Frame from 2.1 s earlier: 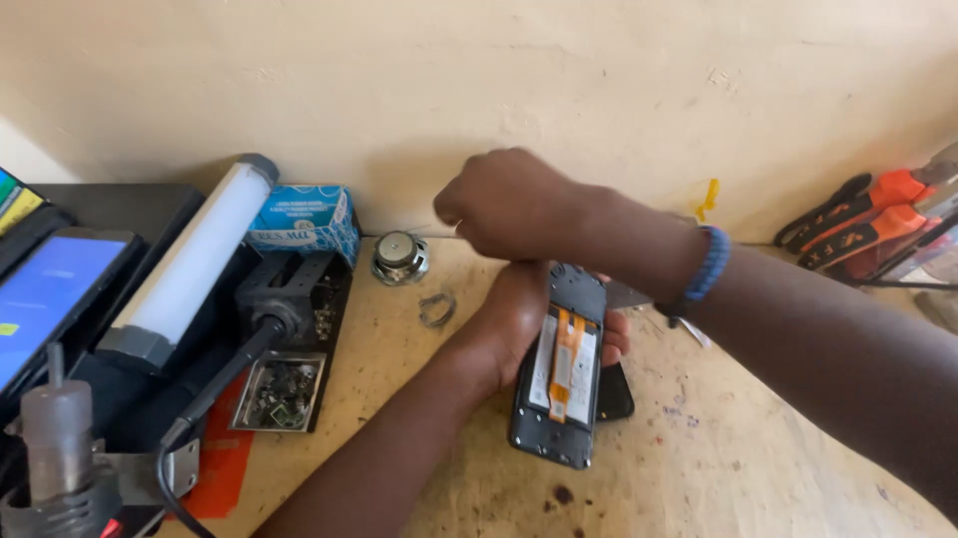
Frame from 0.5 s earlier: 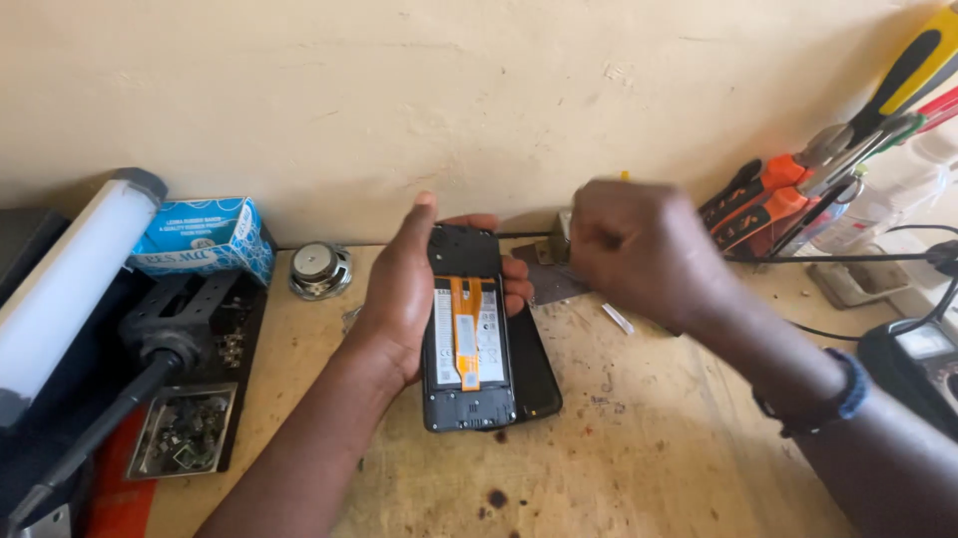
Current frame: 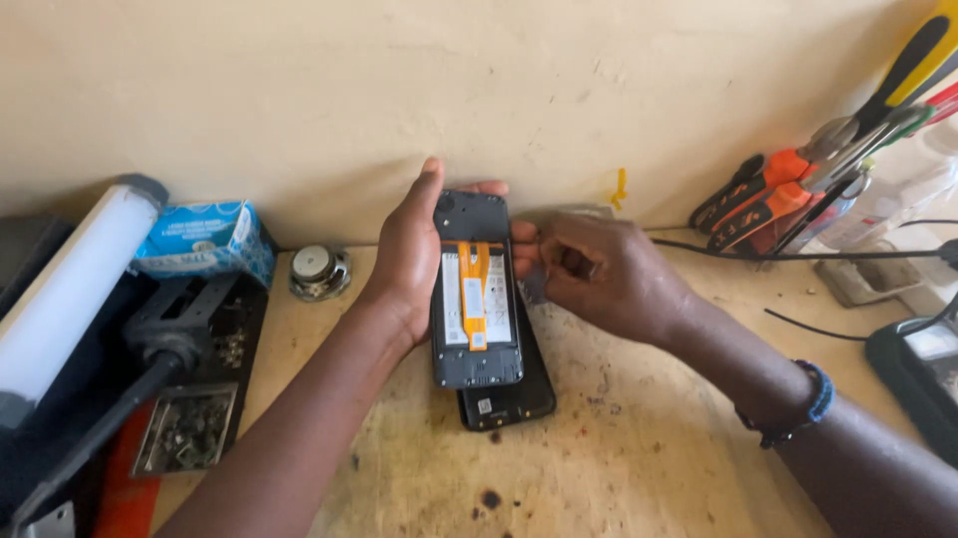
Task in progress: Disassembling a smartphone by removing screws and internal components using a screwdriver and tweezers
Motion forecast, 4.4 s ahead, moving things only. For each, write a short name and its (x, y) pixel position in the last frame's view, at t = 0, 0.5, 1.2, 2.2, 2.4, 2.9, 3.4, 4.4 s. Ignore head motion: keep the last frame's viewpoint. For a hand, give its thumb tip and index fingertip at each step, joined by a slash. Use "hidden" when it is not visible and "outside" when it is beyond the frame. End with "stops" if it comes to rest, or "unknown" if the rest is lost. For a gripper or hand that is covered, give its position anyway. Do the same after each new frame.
opened smartphone with orange flex cable: (474, 291) (481, 325) (494, 332) (489, 329) (481, 324) stops
black motherboard cover plate: (472, 217) (474, 248) (481, 253) (471, 249) (460, 244) stops
left hand: (437, 161)/(507, 191) (432, 200)/(518, 229) (433, 205)/(526, 232) (421, 206)/(518, 225) (408, 205)/(506, 222) (413, 207)/(507, 223) (410, 207)/(508, 219) (405, 201)/(508, 214)
right hand: (523, 265)/(536, 263) (564, 229)/(574, 217) (565, 232)/(584, 222) (554, 258)/(568, 248) (541, 263)/(554, 263) (538, 261)/(532, 260) (537, 267)/(530, 259) (547, 270)/(524, 254)

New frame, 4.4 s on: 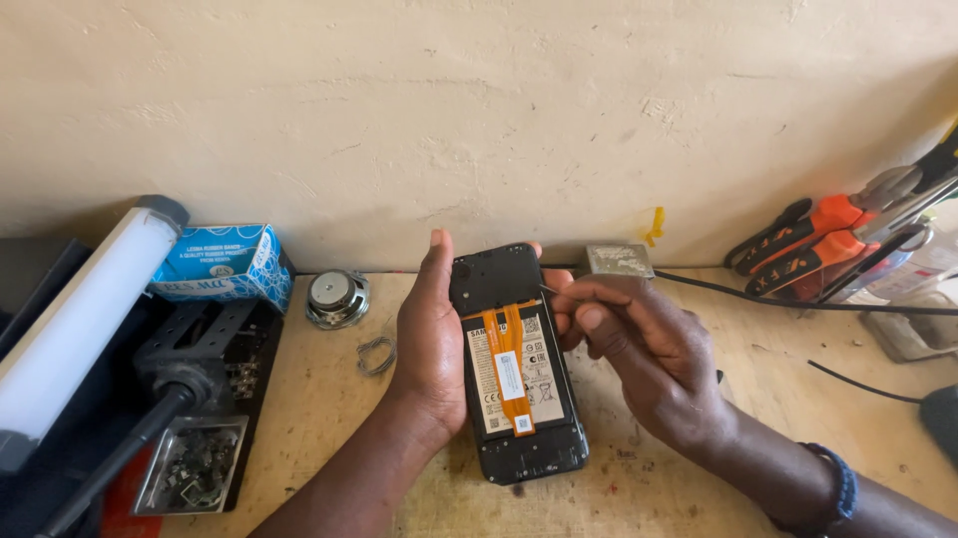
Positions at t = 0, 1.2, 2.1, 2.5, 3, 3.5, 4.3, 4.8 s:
right hand: (589, 316)/(564, 297) (583, 308)/(560, 293) (578, 300)/(562, 293) (585, 301)/(561, 298) (593, 303)/(562, 305) (588, 304)/(561, 304) stops

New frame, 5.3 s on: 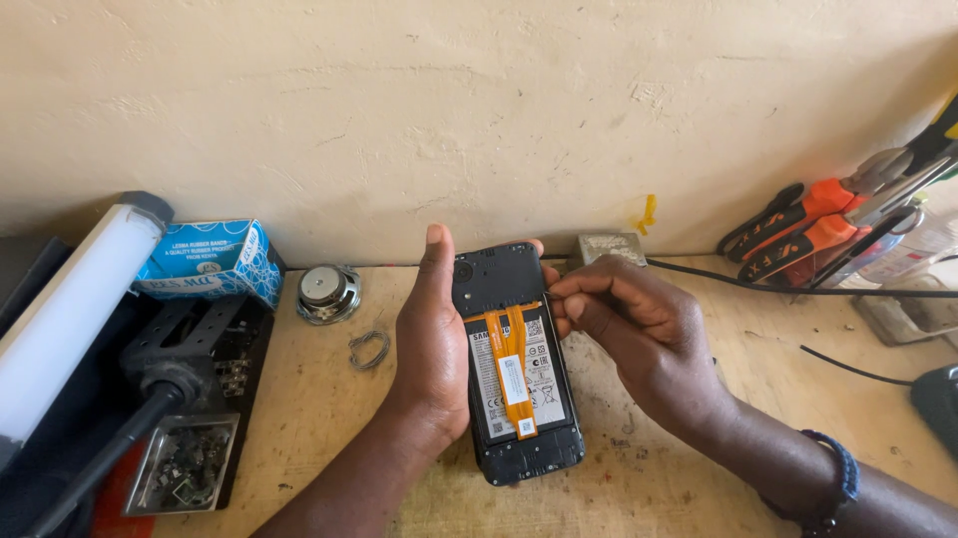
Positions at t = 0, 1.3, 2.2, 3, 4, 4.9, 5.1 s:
opened smartphone with orange flex cable: (516, 366) (505, 367) (505, 366) (514, 378) stops
black motherboard cover plate: (497, 278) (503, 277) (506, 277) (516, 290) stops
thin metal needle: (551, 294) (556, 300) (572, 289) (604, 291) (604, 303) (598, 277) (596, 271)
left hand: (433, 231)/(536, 251) (449, 224)/(556, 257) (447, 215)/(560, 256) (444, 221)/(560, 260) (457, 224)/(567, 270) (458, 227)/(564, 274) (453, 224)/(572, 268)
right hand: (572, 301)/(555, 298) (575, 307)/(564, 303) (591, 295)/(575, 286) (559, 308)/(541, 264) (565, 312)/(559, 290) (573, 301)/(561, 299) (572, 297)/(553, 261)

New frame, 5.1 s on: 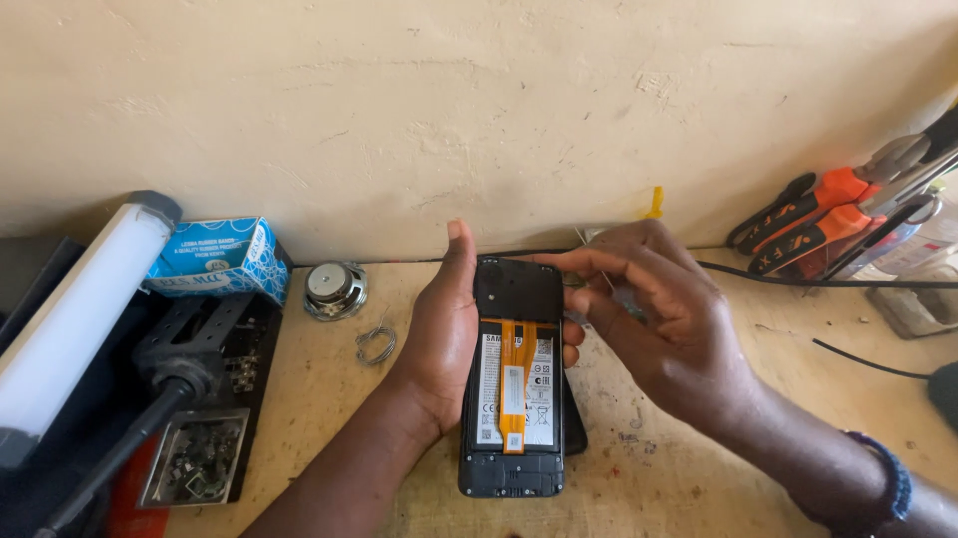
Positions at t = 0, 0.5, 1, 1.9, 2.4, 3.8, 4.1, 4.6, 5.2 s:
opened smartphone with orange flex cable: (515, 377) (494, 394) (481, 395) (503, 370) (483, 338) (506, 374) (506, 362) (503, 346) (509, 350)
black motherboard cover plate: (519, 288) (520, 307) (512, 304) (558, 331) (639, 491) stops
thin metal needle: (599, 266) hidden hidden hidden hidden hidden hidden (588, 262) (573, 265)
left hand: (454, 220)/(575, 263) (481, 229)/(567, 293) (483, 226)/(560, 280) (471, 224)/(524, 244) (423, 198)/(505, 215) (438, 217)/(569, 249) (441, 214)/(565, 240) (436, 211)/(526, 229) (445, 215)/(529, 237)
right hand: (574, 292)/(555, 256) (564, 342)/(544, 291) (556, 347)/(548, 304) (594, 283)/(568, 272) (621, 295)/(588, 310) (621, 306)/(591, 306) (628, 308)/(597, 287) (619, 253)/(623, 239) (618, 246)/(623, 239)

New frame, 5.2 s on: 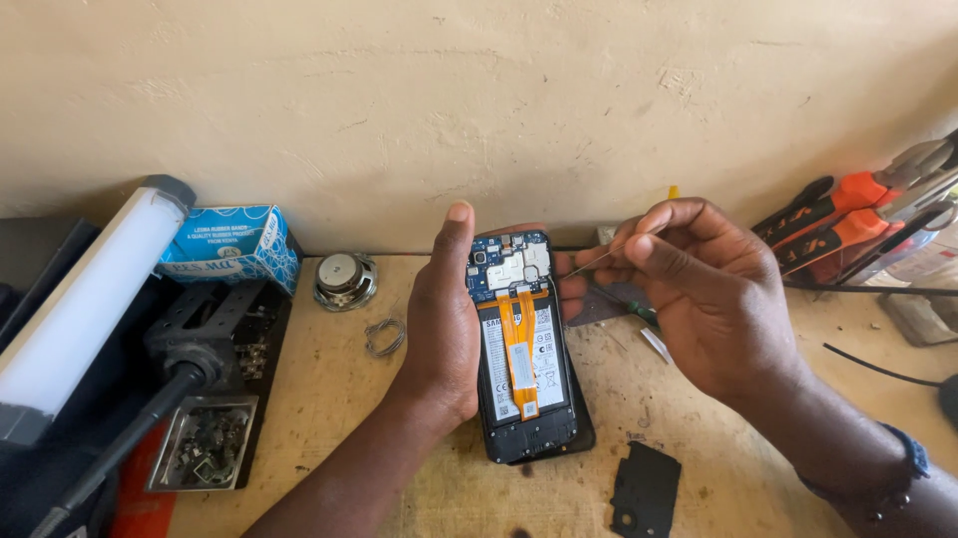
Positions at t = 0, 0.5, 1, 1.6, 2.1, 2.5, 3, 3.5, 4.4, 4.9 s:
opened smartphone with orange flex cable: (521, 348) (522, 349) (511, 345) (505, 345) (551, 345) (682, 379) (697, 382) (532, 366) (517, 354) (528, 368)
metal tweezers: hidden hidden hidden hidden hidden hidden hidden hidden (702, 266) (659, 210)
left hand: (462, 211)/(544, 236) (460, 215)/(544, 240) (443, 210)/(524, 229) (439, 209)/(518, 231) (494, 213)/(575, 247) (630, 233)/(701, 288) (593, 224)/(630, 262) (482, 235)/(553, 264) (462, 224)/(537, 254) (471, 230)/(563, 270)
right hand: (635, 247)/(640, 240) (621, 265)/(599, 252) (602, 272)/(595, 258) (617, 330)/(603, 335) (641, 260)/(629, 244) (534, 225)/(518, 209) (565, 201)/(547, 199) (917, 189)/(892, 191) (709, 224)/(713, 234) (662, 182)/(657, 209)

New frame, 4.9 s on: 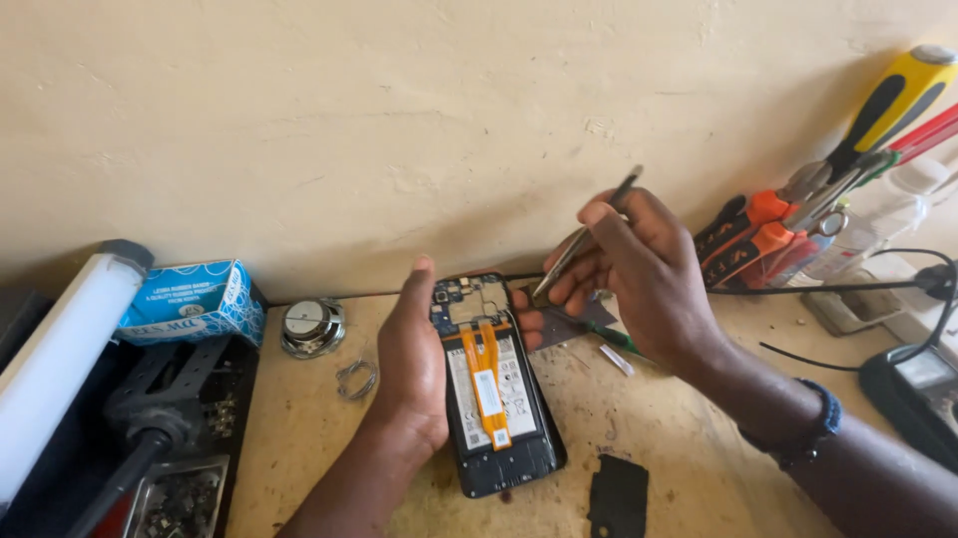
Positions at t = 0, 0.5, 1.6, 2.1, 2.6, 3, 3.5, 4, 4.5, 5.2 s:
metal tweezers: (587, 233) (588, 264) (586, 273) (585, 273) (583, 275) (589, 270) (585, 285) (587, 286) (582, 289) (579, 290)
left hand: (426, 263)/(513, 292) (421, 267)/(476, 286) (420, 264)/(482, 282) (420, 261)/(501, 282) (421, 258)/(510, 278) (427, 258)/(512, 283) (433, 261)/(519, 288) (437, 263)/(507, 291) (436, 261)/(536, 292) (435, 260)/(513, 281)
right hand: (586, 209)/(586, 232) (555, 286)/(565, 268) (563, 297)/(557, 283) (565, 294)/(555, 281) (567, 291)/(554, 280) (565, 293)/(555, 276) (550, 313)/(545, 294) (556, 315)/(548, 298) stops

